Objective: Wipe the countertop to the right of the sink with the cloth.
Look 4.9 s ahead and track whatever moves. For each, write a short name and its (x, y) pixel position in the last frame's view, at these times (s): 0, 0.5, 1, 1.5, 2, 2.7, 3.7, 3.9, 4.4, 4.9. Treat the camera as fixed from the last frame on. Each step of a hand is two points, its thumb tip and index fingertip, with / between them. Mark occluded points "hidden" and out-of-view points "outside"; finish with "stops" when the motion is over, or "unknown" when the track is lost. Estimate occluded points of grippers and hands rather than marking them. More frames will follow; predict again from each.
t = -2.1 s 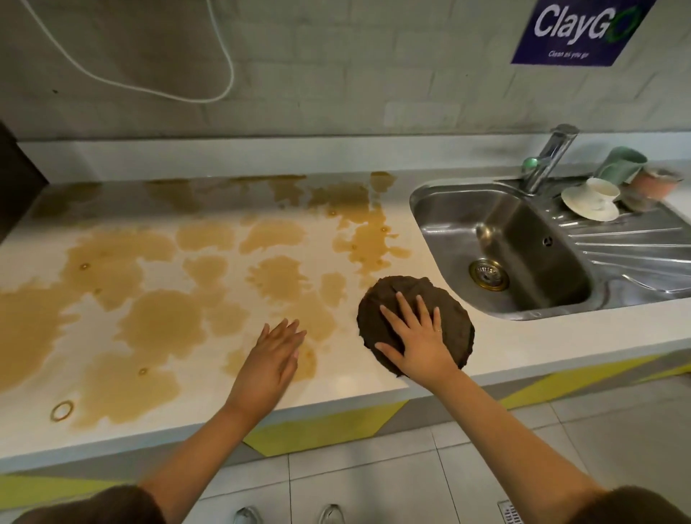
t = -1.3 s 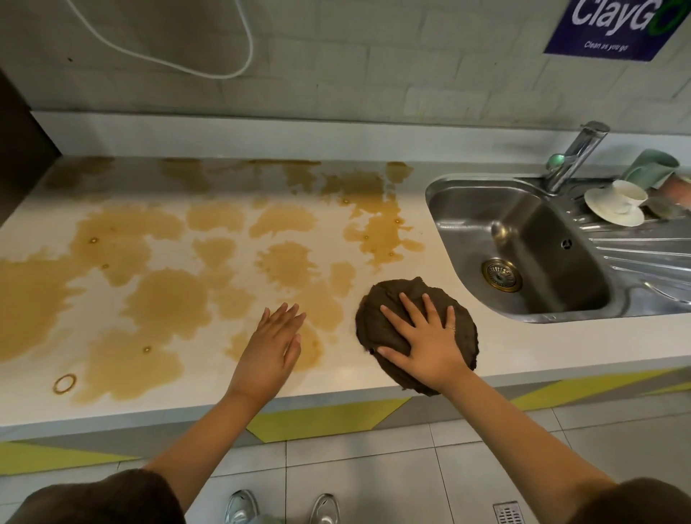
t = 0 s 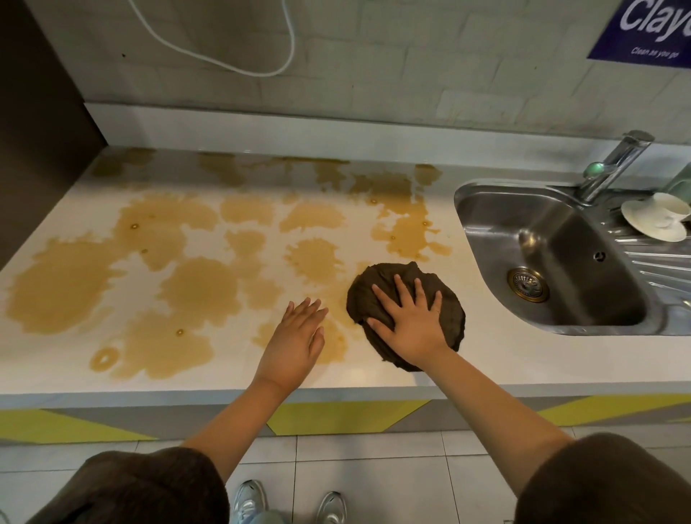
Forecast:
round dark brown cloth: (406, 316) (414, 298) (423, 313) (405, 332) (378, 320) (368, 331) (370, 310) (344, 325) (344, 342) (336, 335)
left hand: (322, 325)/(326, 308) (322, 323)/(325, 305) (318, 321)/(322, 305) (292, 329)/(300, 312) (278, 326)/(283, 312) (273, 325)/(278, 312) (273, 321)/(276, 308) (269, 323)/(272, 310) (269, 319)/(272, 308) (262, 319)/(266, 307)
right hand: (369, 317)/(374, 285) (378, 290)/(387, 266) (389, 310)/(392, 281) (376, 351)/(368, 311) (341, 329)/(341, 292) (338, 343)/(332, 308) (335, 315)/(337, 284) (310, 340)/(308, 303) (315, 368)/(302, 329) (305, 356)/(297, 318)

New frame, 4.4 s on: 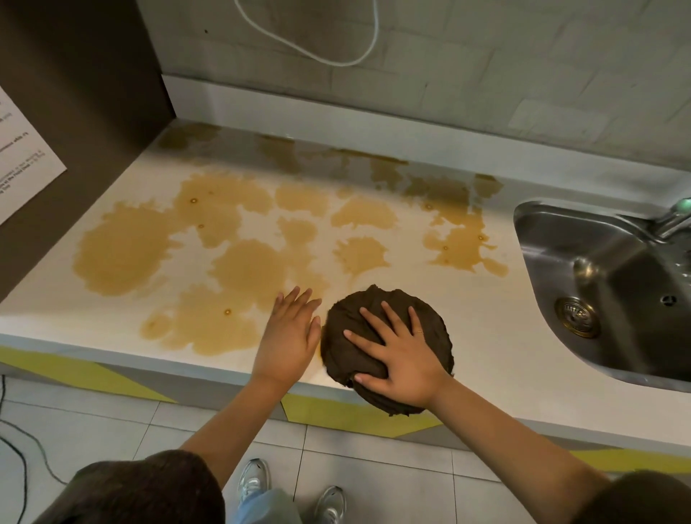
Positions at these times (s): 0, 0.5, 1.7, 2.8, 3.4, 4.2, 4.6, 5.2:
round dark brown cloth: (388, 349) (381, 341) (403, 341) (384, 295) (384, 276) (375, 274) (391, 302) (388, 303)
right hand: (355, 371)/(346, 328) (348, 358)/(343, 317) (368, 348)/(366, 310) (345, 292)/(355, 264) (345, 272)/(359, 246) (339, 268)/(351, 243) (360, 302)/(362, 274) (362, 316)/(353, 285)

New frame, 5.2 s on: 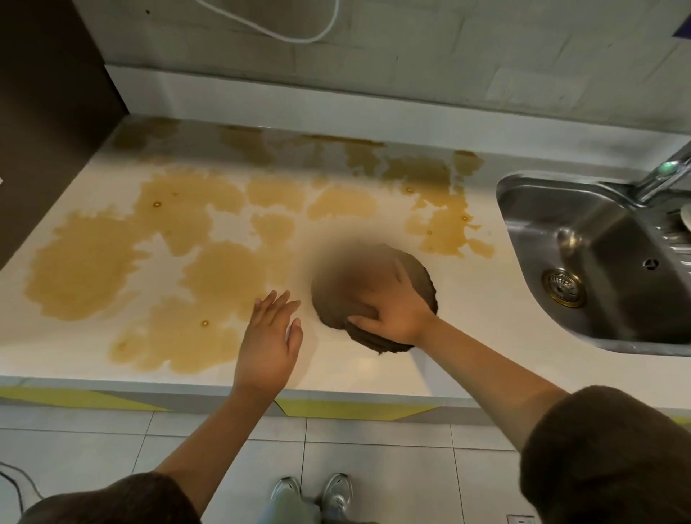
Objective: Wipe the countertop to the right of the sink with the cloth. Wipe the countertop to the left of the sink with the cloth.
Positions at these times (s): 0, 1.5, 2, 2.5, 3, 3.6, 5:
round dark brown cloth: (375, 297) (379, 277) (384, 272) (396, 270) (424, 232) (447, 243) (437, 227)
left hand: (296, 318)/(298, 303) (356, 252)/(346, 230) (428, 267)/(386, 239) (439, 276)/(408, 241) (462, 242)/(444, 209) (489, 255)/(472, 223) (472, 238)/(462, 217)
right hand: (348, 313)/(337, 281) (400, 265)/(397, 251) (471, 279)/(466, 275) (477, 280)/(468, 272) (502, 273)/(493, 261) (510, 271)/(511, 252) (501, 289)/(488, 284)

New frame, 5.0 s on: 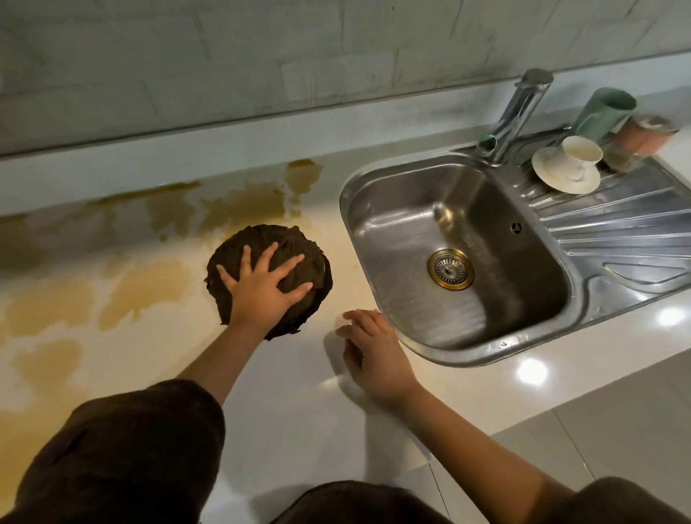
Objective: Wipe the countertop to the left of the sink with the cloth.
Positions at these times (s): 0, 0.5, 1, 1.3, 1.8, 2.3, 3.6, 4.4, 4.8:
round dark brown cloth: (269, 281) (285, 270) (286, 265) (263, 264) (274, 254) (290, 239) (296, 214) (304, 191) (292, 180)
left hand: (311, 281)/(299, 255) (324, 272)/(314, 247) (328, 266)/(313, 240) (304, 259)/(288, 238) (310, 264)/(304, 236) (328, 247)/(317, 219) (273, 219)/(270, 202) (208, 269)/(204, 252) (210, 268)/(205, 250)
right hand: (347, 343)/(338, 334) (346, 346)/(339, 332) (347, 345)/(339, 331) (346, 344)/(338, 332) (348, 342)/(339, 333) (348, 345)/(340, 332) (321, 265)/(324, 245) (267, 199)/(297, 168) (251, 188)/(287, 161)

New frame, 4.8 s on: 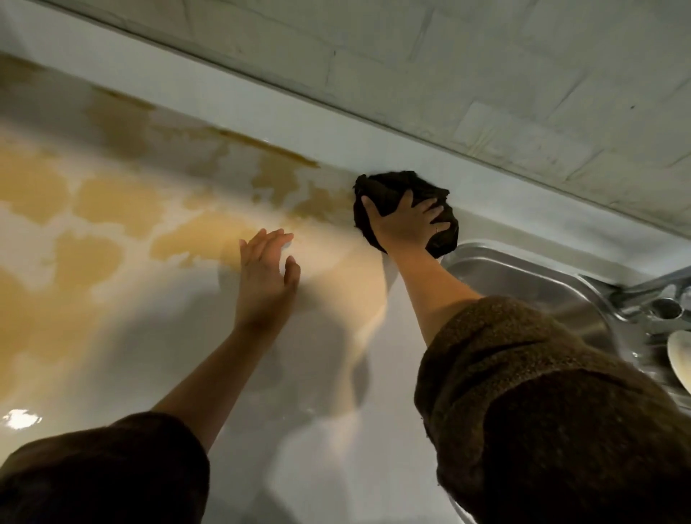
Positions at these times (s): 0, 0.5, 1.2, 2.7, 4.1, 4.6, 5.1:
round dark brown cloth: (406, 214) (404, 218) (408, 223) (341, 218) (309, 213) (311, 190) (266, 176)
left hand: (286, 259)/(291, 237) (288, 258)/(293, 241) (288, 260)/(292, 238) (281, 257)/(286, 235) (150, 270)/(156, 246) stops
right hand: (364, 200)/(411, 193) (365, 211)/(404, 193) (374, 218)/(403, 198) (315, 226)/(326, 194) (270, 216)/(283, 187) (261, 183)/(300, 157) (220, 171)/(241, 145)

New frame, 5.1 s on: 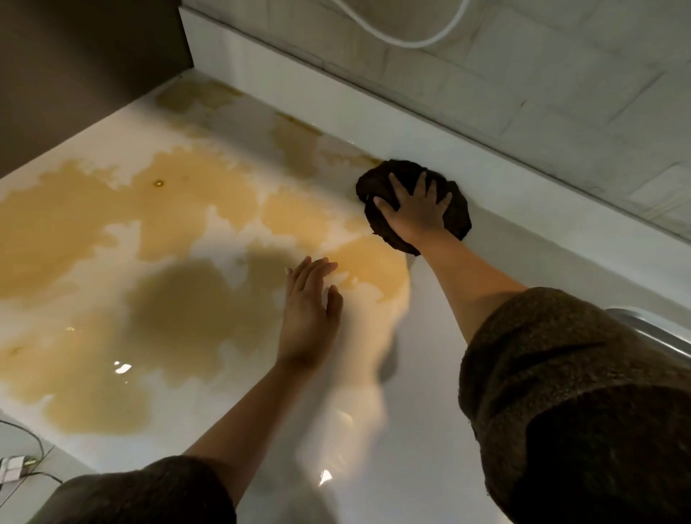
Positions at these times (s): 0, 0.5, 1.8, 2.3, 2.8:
round dark brown cloth: (413, 207) (424, 225) (417, 222) (441, 233) (433, 297)
right hand: (376, 199)/(394, 176) (387, 219)/(403, 193) (378, 217)/(393, 191) (400, 221)/(423, 199) (393, 295)/(405, 257)

